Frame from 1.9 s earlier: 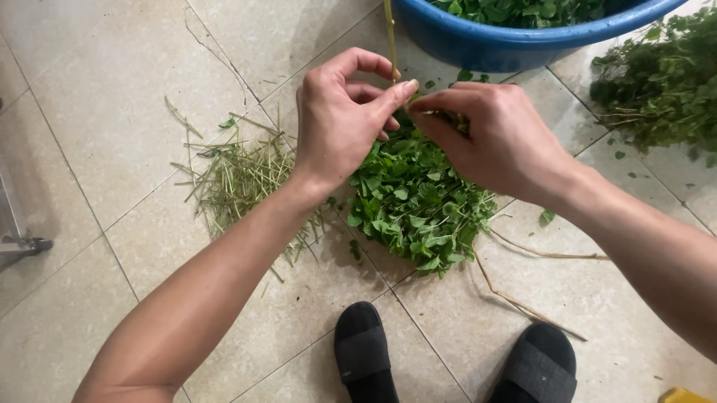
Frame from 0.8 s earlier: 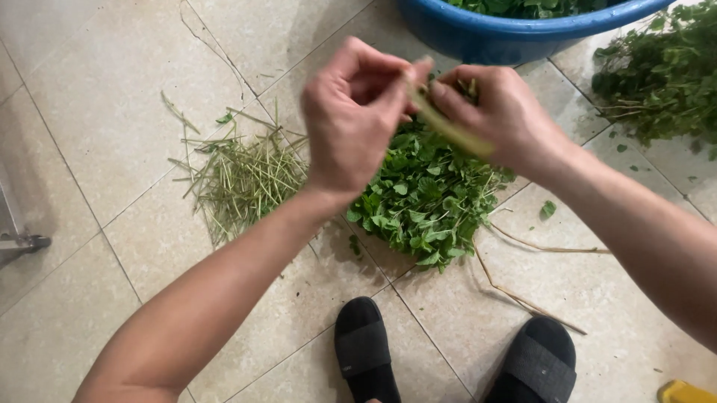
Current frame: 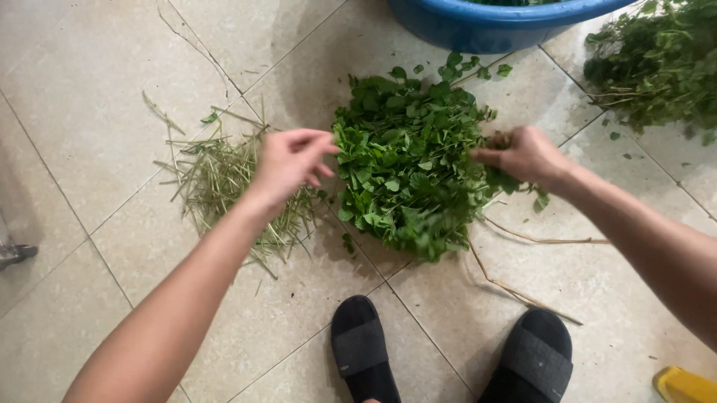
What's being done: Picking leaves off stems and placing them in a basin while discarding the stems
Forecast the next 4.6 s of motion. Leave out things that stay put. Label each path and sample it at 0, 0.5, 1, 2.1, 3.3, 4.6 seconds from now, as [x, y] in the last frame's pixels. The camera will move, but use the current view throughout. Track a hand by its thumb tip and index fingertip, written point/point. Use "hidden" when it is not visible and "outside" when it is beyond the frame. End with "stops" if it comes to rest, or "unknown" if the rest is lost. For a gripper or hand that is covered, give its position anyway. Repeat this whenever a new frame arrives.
thin-stemmed herb sprig: hidden [458, 135] [445, 106] [383, 94] [376, 62] hidden
handful of picked leaves: [506, 160] [510, 107] [513, 90] [531, 110] [495, 115] [513, 129]
left hand: [331, 139]/[330, 138] [463, 161]/[453, 150] [429, 109]/[426, 92] [392, 88]/[386, 86] [379, 60]/[374, 49] [235, 152]/[220, 145]
right hand: [469, 157]/[485, 173] [467, 94]/[465, 92] [468, 60]/[471, 67] [492, 81]/[475, 98] [462, 84]/[461, 110] [488, 96]/[473, 105]

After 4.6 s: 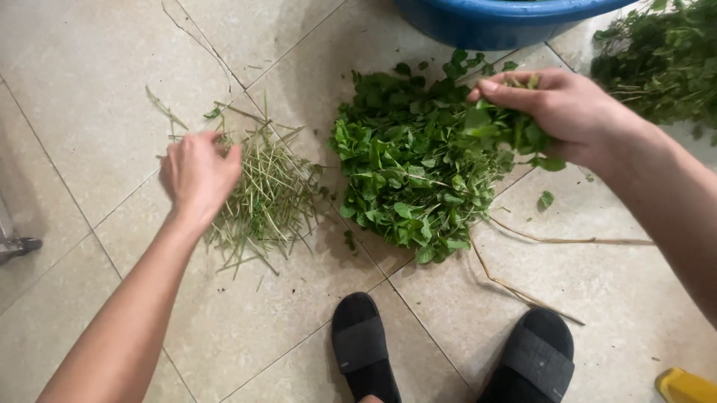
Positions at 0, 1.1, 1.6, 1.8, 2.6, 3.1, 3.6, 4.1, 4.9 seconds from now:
long-stemmed herb sprig: hidden [434, 112] [445, 129] [448, 131] [397, 118] [397, 101] [418, 69] [416, 79] [419, 79]
handful of picked leaves: [515, 123] [531, 109] [504, 106] [506, 112] outside hidden hidden hidden hidden
left hand: [235, 146]/[221, 139] [442, 111]/[438, 103] [457, 116]/[457, 113] [458, 127]/[455, 119] [407, 93]/[404, 86] [404, 67]/[396, 58] [415, 40]/[408, 40] [424, 39]/[408, 23] [417, 17]/[403, 15]
right hand: [490, 89]/[475, 99] [502, 67]/[486, 87] [482, 68]/[463, 69] [468, 78]/[450, 86] outside outside [411, 79]/[408, 77] [444, 69]/[432, 73] [445, 53]/[439, 65]

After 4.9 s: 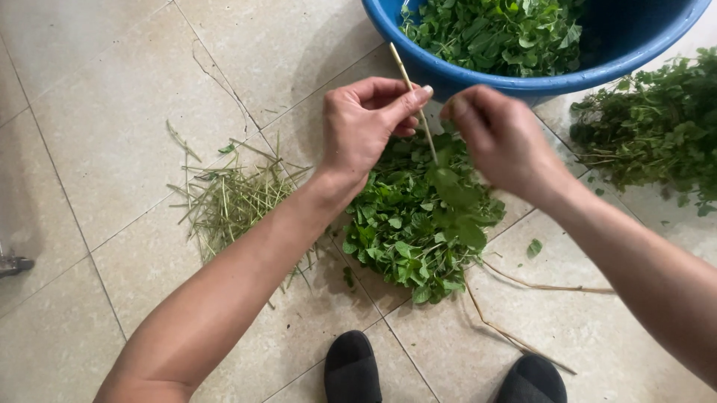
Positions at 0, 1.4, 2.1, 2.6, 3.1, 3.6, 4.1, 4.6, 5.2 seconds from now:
long-stemmed herb sprig: [429, 137] [413, 134] [409, 126] [421, 123] [421, 109] [419, 110] [404, 104] [402, 97] [331, 75]
handful of picked leaves: hidden hidden hidden hidden [465, 151] [469, 148] [467, 157] [481, 133] [467, 159]
left hand: [430, 89]/[418, 85] [409, 85]/[406, 76] [408, 79]/[396, 83] [424, 104]/[431, 98] [442, 111]/[429, 89] [434, 111]/[427, 95] [411, 86]/[401, 76] [408, 92]/[403, 73] [373, 104]/[376, 98]
right hand: [452, 117]/[446, 126] [447, 126]/[411, 171] [420, 173]/[423, 161] [438, 153]/[436, 158] [445, 119]/[424, 139] [441, 146]/[439, 150] [431, 161]/[425, 161] [485, 106]/[473, 126] [472, 134]/[455, 143]

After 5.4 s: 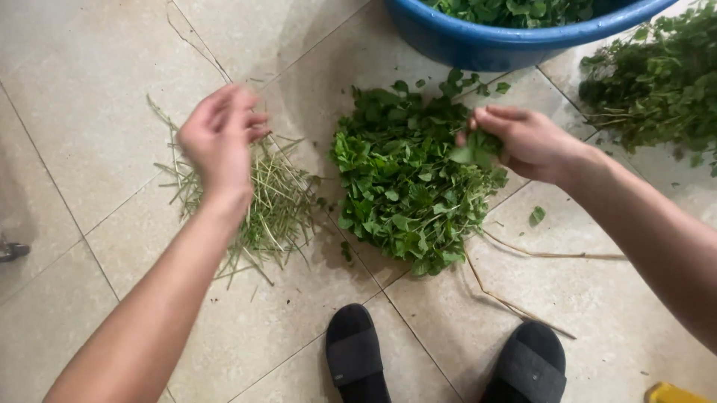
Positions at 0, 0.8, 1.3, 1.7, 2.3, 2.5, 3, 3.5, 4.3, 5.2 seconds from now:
slender herb sprig: hidden [430, 201] [421, 123] [438, 131] [400, 127] [412, 129] [386, 98] [383, 87] [375, 76] hidden
handful of picked leaves: [479, 146] [509, 153] [491, 120] [483, 123] [528, 103] [514, 105] [511, 128] [454, 140] [453, 129] [499, 184]
left hand: [246, 93]/[239, 89] [424, 206]/[427, 209] [414, 152]/[414, 133] [440, 140]/[443, 130] [406, 137]/[402, 133] [408, 144]/[407, 134] [386, 109]/[384, 107] [382, 70]/[378, 74] [409, 81]/[402, 80] [230, 169]/[192, 161]
right hand: [476, 109]/[466, 124] [482, 122]/[482, 132] [454, 103]/[446, 112] [441, 110]/[432, 114] [513, 66]/[502, 94] [480, 76]/[465, 89] [476, 94]/[468, 120] [412, 142]/[410, 149] [423, 125]/[417, 120] [480, 193]/[485, 195]

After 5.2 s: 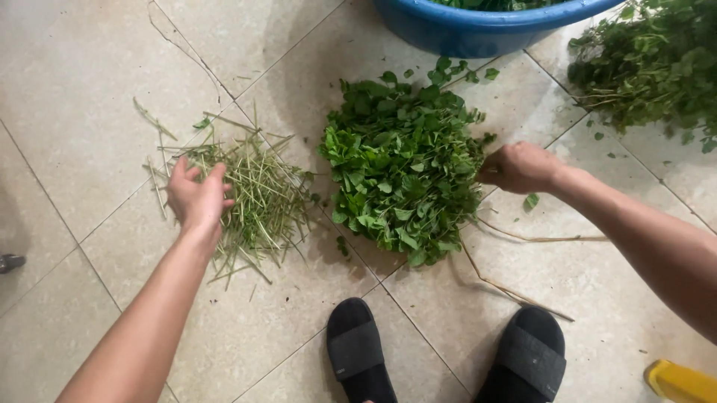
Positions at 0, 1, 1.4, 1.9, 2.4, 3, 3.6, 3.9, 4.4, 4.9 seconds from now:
short herb sprig: hidden [457, 158] [440, 121] [425, 122] [387, 108] [402, 95] [328, 110] hidden hidden hidden
small herb sprig: hidden hidden hidden hidden hidden hidden hidden hidden [444, 153] [419, 108]
handful of picked leaves: [493, 170] [493, 145] [488, 106] [470, 103] [494, 106] [436, 126] [472, 144] [493, 173] [483, 130] [455, 137]
left hand: [221, 168]/[182, 162] [420, 152]/[423, 147] [441, 133]/[439, 96] [426, 123]/[427, 110] [392, 104]/[386, 97] [410, 88]/[401, 89] [328, 114]/[324, 106] [278, 175]/[264, 168] [433, 155]/[431, 140] [418, 106]/[414, 101]
right hand: [474, 180]/[480, 182] [471, 157]/[489, 168] [454, 126]/[468, 131] [433, 96]/[426, 105] [468, 71]/[459, 98] [414, 114]/[409, 126] [452, 133]/[461, 152] [474, 186]/[485, 190] [457, 148]/[470, 161] [429, 108]/[416, 125]

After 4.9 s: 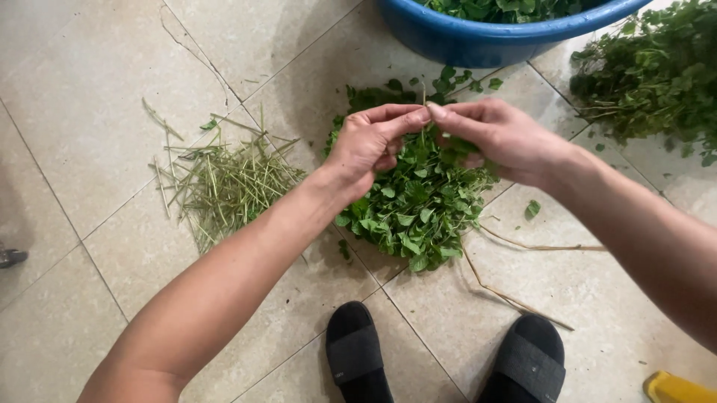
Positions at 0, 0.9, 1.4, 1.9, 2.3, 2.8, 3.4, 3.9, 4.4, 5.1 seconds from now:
curved herb sprig: hidden hidden [474, 132] [439, 141] [426, 143] [416, 158] [407, 131] [407, 121] [364, 122] hidden
handful of picked leaves: [462, 146] [509, 185] [509, 123] [490, 113] [471, 126] [484, 137] [454, 149] [452, 142] [491, 142] [494, 160]
left hand: [427, 114]/[422, 109] [298, 206]/[290, 210] [298, 174]/[293, 172] [433, 156]/[432, 164] [415, 156]/[422, 147] [407, 166]/[417, 160] [409, 123]/[404, 118] [401, 115]/[402, 112] [364, 129]/[366, 125] [278, 177]/[272, 180]
right hand: [438, 117]/[424, 133] [490, 183]/[493, 193] [480, 129]/[480, 123] [448, 109]/[448, 117] [429, 119]/[424, 120] [458, 136]/[458, 154] [423, 143]/[415, 158] [427, 136]/[417, 150] [476, 100]/[472, 115] [472, 169]/[477, 169]

